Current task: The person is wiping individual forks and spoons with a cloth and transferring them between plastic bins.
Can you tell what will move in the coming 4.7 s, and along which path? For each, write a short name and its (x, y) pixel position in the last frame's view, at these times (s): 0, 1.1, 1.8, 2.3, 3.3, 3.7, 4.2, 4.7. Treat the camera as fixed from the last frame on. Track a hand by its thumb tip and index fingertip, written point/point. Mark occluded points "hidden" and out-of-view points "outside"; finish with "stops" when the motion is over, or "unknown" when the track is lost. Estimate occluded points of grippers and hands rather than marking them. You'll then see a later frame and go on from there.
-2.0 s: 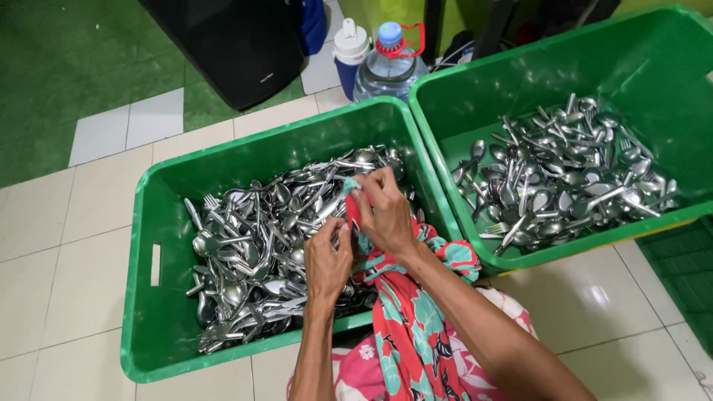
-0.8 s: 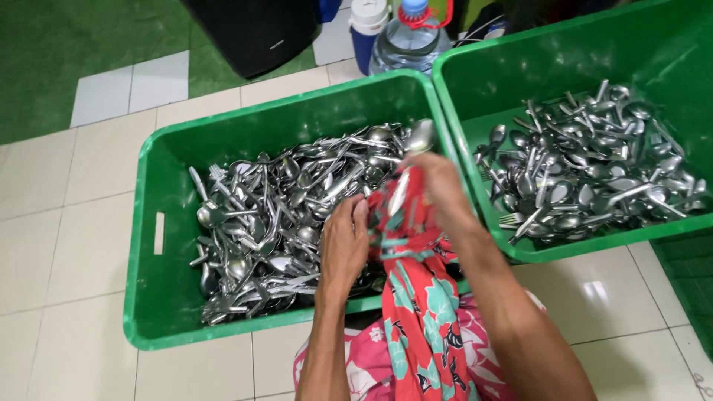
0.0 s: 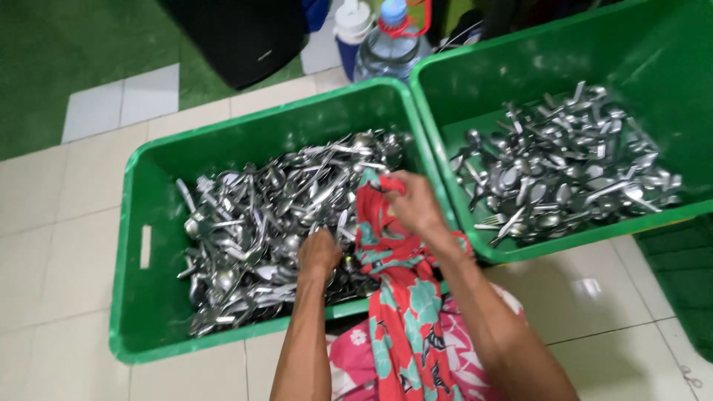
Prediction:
red and teal floral cloth: (399, 273) (399, 272) (407, 269) (405, 285) (400, 288) (402, 290) (410, 278) (400, 292)
metal spoon: hidden (343, 182) (337, 174) (333, 207) (324, 222) (325, 222) (382, 130) (323, 180)
left hand: (337, 247)/(334, 249) (344, 203)/(354, 214) (317, 208)/(322, 205) (332, 211)/(338, 208) (303, 195)/(311, 202) (301, 195)/(311, 200) (390, 221)/(376, 243) (334, 189)/(350, 180)
right hand: (391, 198)/(385, 181) (377, 185)/(372, 167) (395, 170)/(395, 159) (349, 194)/(349, 181) (344, 241)/(358, 251) (351, 246)/(362, 248) (376, 165)/(385, 188) (341, 212)/(357, 224)

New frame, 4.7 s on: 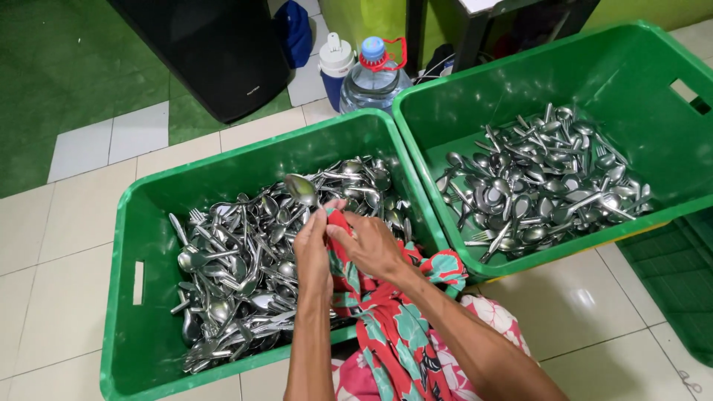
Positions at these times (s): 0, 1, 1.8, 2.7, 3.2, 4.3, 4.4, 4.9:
red and teal floral cloth: (390, 306) (389, 296) (390, 307) (391, 306) (392, 310) (387, 308) (391, 310) (392, 291)
metal spoon: (311, 202) (305, 203) (333, 239) (336, 207) (330, 235) (328, 234) (334, 233) (341, 218)
left hand: (321, 210)/(337, 200) (300, 230)/(317, 227) (327, 248)/(340, 256) (327, 236)/(339, 239) (326, 242)/(338, 246) (327, 244)/(333, 244) (330, 247)/(338, 247) (329, 246)/(334, 241)
right hand: (330, 231)/(345, 242) (355, 212)/(354, 196) (333, 210)/(337, 213) (342, 209)/(333, 204) (338, 212)/(337, 212) (332, 216)/(339, 214) (343, 205)/(349, 205) (373, 186)/(375, 184)

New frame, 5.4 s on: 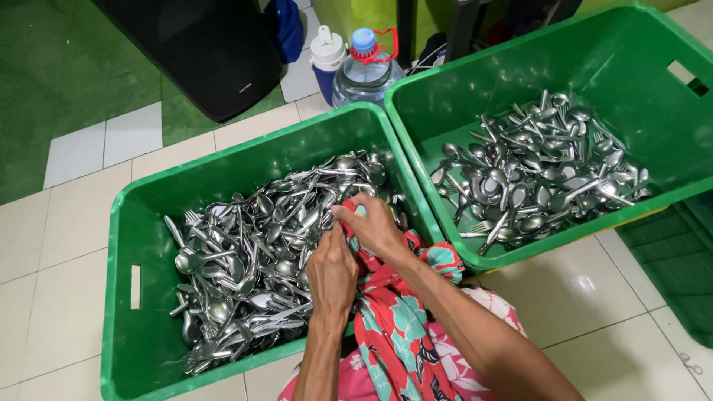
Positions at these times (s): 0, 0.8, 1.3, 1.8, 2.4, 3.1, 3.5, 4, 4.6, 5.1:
red and teal floral cloth: (390, 301) (398, 294) (391, 298) (395, 286) (388, 287) (387, 302) (385, 306) (388, 307) (396, 304) (398, 293)
metal spoon: (338, 221) (347, 235) (322, 254) (286, 243) (287, 247) (317, 234) (299, 230) (294, 201) (325, 208) (332, 216)
left hand: (338, 240)/(340, 223) (297, 216)/(327, 208) (292, 219)/(306, 203) (252, 221)/(267, 213) (249, 223)/(246, 214) (291, 211)/(294, 206) (278, 213)/(279, 205) (299, 209)/(319, 201) (316, 236)/(327, 236) (321, 242)/(333, 238)
right hand: (336, 213)/(347, 215) (333, 212)/(336, 220) (320, 210)/(313, 201) (306, 268)/(300, 247) (355, 202)/(356, 205) (312, 236)/(312, 242) (317, 251)/(320, 242) (326, 238)/(328, 256) (333, 215)/(335, 206) (354, 187)/(355, 185)

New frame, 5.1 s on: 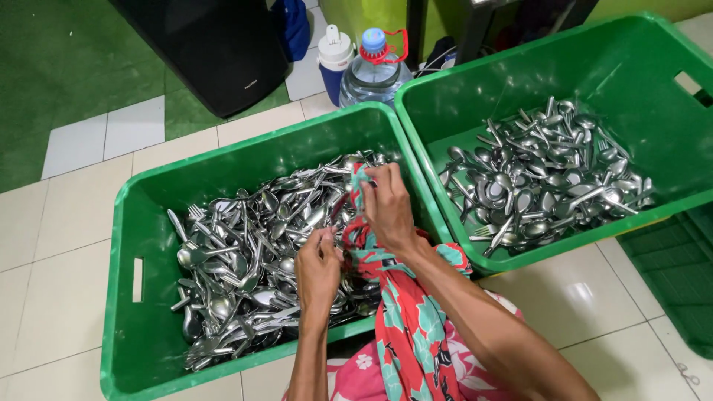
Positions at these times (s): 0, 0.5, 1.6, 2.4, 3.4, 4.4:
metal spoon: (338, 212) (320, 210) hidden hidden hidden hidden
metal spoon: hidden hidden hidden hidden (316, 202) (309, 217)
left hand: (326, 237)/(337, 233) (319, 238)/(325, 227) (285, 225)/(287, 218) (316, 235)/(310, 231) (314, 202)/(324, 203) (286, 198)/(297, 199)
right hand: (360, 183)/(362, 181) (367, 199)/(366, 195) (367, 208)/(377, 201) (351, 223)/(360, 228) (343, 213)/(328, 209) (345, 236)/(338, 240)

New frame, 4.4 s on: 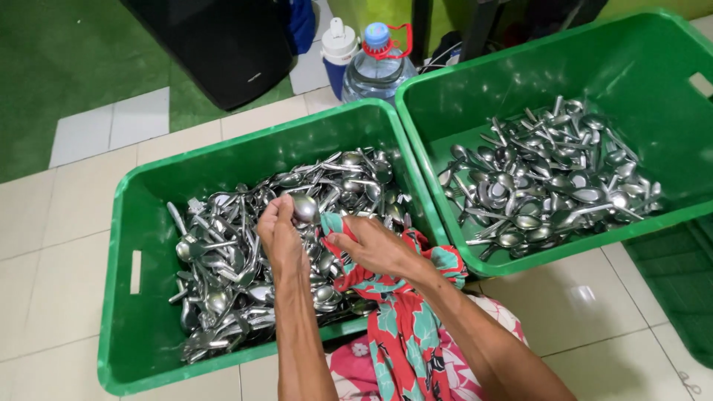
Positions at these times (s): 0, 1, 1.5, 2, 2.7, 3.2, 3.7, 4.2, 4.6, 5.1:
red and teal floral cloth: (392, 301) (399, 303) (397, 299) (402, 304) (405, 300) (408, 299) (405, 298) (406, 311) (404, 308) (394, 288)
metal spoon: (310, 215) (308, 192) (269, 190) (342, 215) (338, 218) (341, 207) (348, 206) (314, 188) (302, 201) (290, 223)
left hand: (287, 195)/(298, 196) (326, 195)/(333, 207) (272, 198)/(285, 192) (338, 233)/(351, 218) (335, 227)/(341, 219) (334, 230)/(341, 221) (339, 225)/(342, 211) (320, 212)/(323, 194) (297, 204)/(300, 190) (264, 209)/(264, 199)
right hand: (345, 235)/(338, 238) (336, 223)/(343, 225) (350, 211)/(347, 215) (344, 193)/(336, 173) (345, 199)/(346, 197) (352, 189)/(352, 186) (360, 185)/(359, 177) (329, 220)/(327, 209) (330, 242)/(328, 237) (372, 197)/(368, 202)

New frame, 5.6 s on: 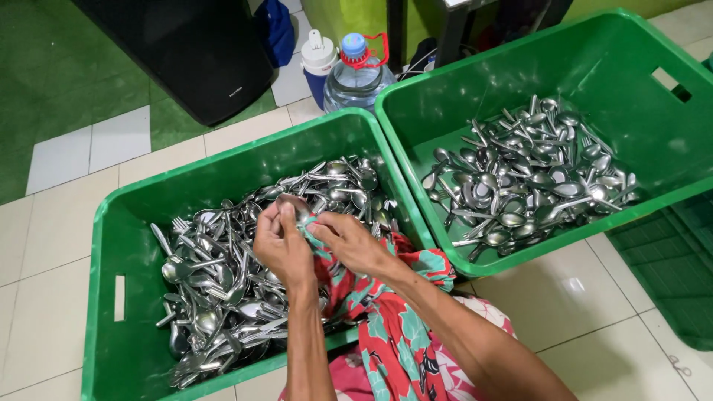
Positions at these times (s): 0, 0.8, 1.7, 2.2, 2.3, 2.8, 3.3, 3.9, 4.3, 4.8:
red and teal floral cloth: (384, 306) (379, 308) (387, 301) (390, 306) (390, 305) (388, 290) (382, 277) (389, 303) (379, 308) (390, 298)
metal spoon: (301, 214) (279, 223) (310, 197) (323, 221) (331, 219) (331, 207) (346, 197) (334, 213) (286, 239) (315, 280)
left hand: (287, 209)/(288, 201) (255, 208)/(254, 202) (306, 229)/(320, 228) (323, 235)/(334, 245) (326, 236)/(336, 245) (319, 237)/(329, 241) (337, 227)/(355, 237) (326, 228)/(335, 251) (261, 214)/(279, 200) (263, 213)/(300, 211)
right hand: (311, 230)/(319, 244) (333, 244)/(323, 265) (339, 207)/(337, 195) (331, 201)/(335, 204) (343, 191)/(345, 193) (364, 175)/(359, 174) (375, 171)/(371, 168) (339, 209)/(333, 209) (320, 256)/(316, 268) (320, 228)/(318, 221)

